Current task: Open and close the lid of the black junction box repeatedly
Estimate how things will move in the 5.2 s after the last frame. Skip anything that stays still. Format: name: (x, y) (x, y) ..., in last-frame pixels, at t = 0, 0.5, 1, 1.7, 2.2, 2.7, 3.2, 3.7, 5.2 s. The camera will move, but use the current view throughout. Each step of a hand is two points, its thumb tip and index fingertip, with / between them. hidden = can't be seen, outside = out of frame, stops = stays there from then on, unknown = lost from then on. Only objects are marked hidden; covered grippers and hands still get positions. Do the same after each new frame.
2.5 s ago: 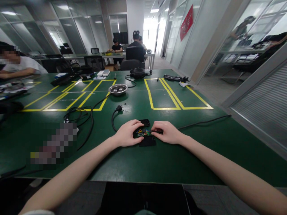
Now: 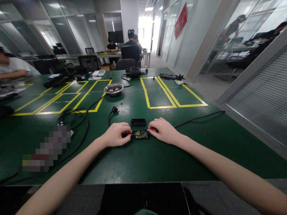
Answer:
black junction box lid: (139, 122) (140, 125) (141, 127) (141, 130) (141, 134) (141, 132) (142, 132) (142, 132) (142, 130)
left hand: (130, 135)/(131, 136) (132, 129)/(134, 128) (134, 131)/(133, 123) (129, 131)/(134, 129) (137, 145)/(135, 134) (137, 138)/(137, 134) (141, 137)/(140, 130) (141, 133)/(141, 128) (142, 136)/(140, 131)
right hand: (147, 130)/(150, 133) (147, 125)/(144, 119) (147, 127)/(144, 123) (148, 131)/(144, 129) (150, 140)/(145, 137) (147, 138)/(142, 132) (143, 137)/(142, 133) (147, 136)/(142, 131) (144, 138)/(139, 128)

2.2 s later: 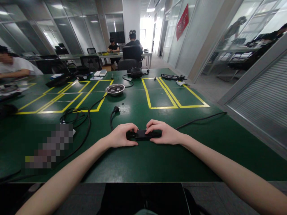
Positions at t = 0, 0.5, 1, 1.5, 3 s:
left hand: (137, 145)/(136, 134) (138, 138)/(139, 133) (142, 137)/(141, 130) (142, 132)/(142, 128) (142, 136)/(141, 131)
right hand: (151, 140)/(146, 137) (148, 138)/(143, 132) (144, 137)/(143, 132) (148, 136)/(143, 131) (145, 138)/(140, 128)

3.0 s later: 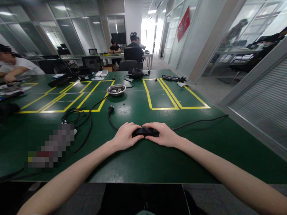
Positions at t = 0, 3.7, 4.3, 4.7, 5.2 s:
circuit board with black power cord: hidden (194, 108) (149, 137) (149, 137) (146, 133)
black junction box lid: (144, 130) hidden hidden (144, 124) (143, 124)
black junction box base: (144, 134) (187, 110) (149, 145) (147, 143) (148, 141)
right hand: (146, 139)/(141, 128) (185, 110)/(190, 108) (148, 149)/(141, 136) (148, 146)/(142, 126) (144, 141)/(146, 131)

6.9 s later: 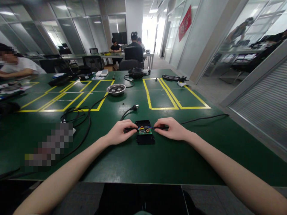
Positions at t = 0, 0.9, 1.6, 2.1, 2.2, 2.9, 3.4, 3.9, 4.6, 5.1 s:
circuit board with black power cord: (145, 130) (145, 138) (145, 136) stops
left hand: (136, 130)/(138, 130) (134, 138)/(136, 138) (136, 137)/(136, 137) (138, 141)/(136, 138) (139, 141)/(136, 137) (139, 140)/(135, 138) (139, 140)/(136, 137) (140, 139)/(137, 137) (137, 127)/(137, 123) (138, 131)/(139, 126)
right hand: (155, 130)/(155, 131) (155, 136)/(156, 138) (153, 132)/(156, 137) (151, 131)/(156, 135) (151, 130)/(156, 135) (149, 128)/(151, 130) (149, 127)/(150, 130) (148, 128)/(149, 129) (149, 128)/(146, 122) (150, 126)/(148, 127)

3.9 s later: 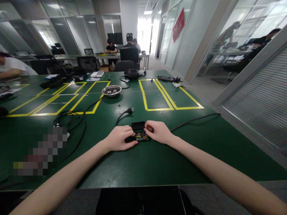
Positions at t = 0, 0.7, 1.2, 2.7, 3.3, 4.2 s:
black junction box lid: (139, 126) (140, 127) (140, 129) (141, 136) stops
left hand: (137, 141)/(134, 139) (133, 129)/(134, 125) (134, 133)/(135, 127) (137, 144)/(139, 135) (140, 139)/(138, 133) (141, 139)/(141, 131)
right hand: (145, 130)/(146, 130) (145, 129)/(142, 124) (146, 128)/(145, 128) (148, 140)/(144, 136) (144, 139)/(141, 133) (142, 139)/(140, 132)

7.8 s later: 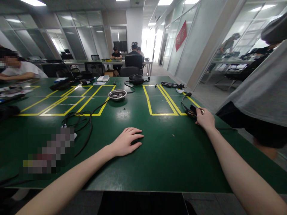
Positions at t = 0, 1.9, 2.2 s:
circuit board with black power cord: (197, 111) (192, 113) (170, 118)
black junction box base: (191, 113) (186, 114) (165, 121)
right hand: (196, 108)/(197, 109) (184, 115)/(190, 111) (164, 123)/(166, 115)

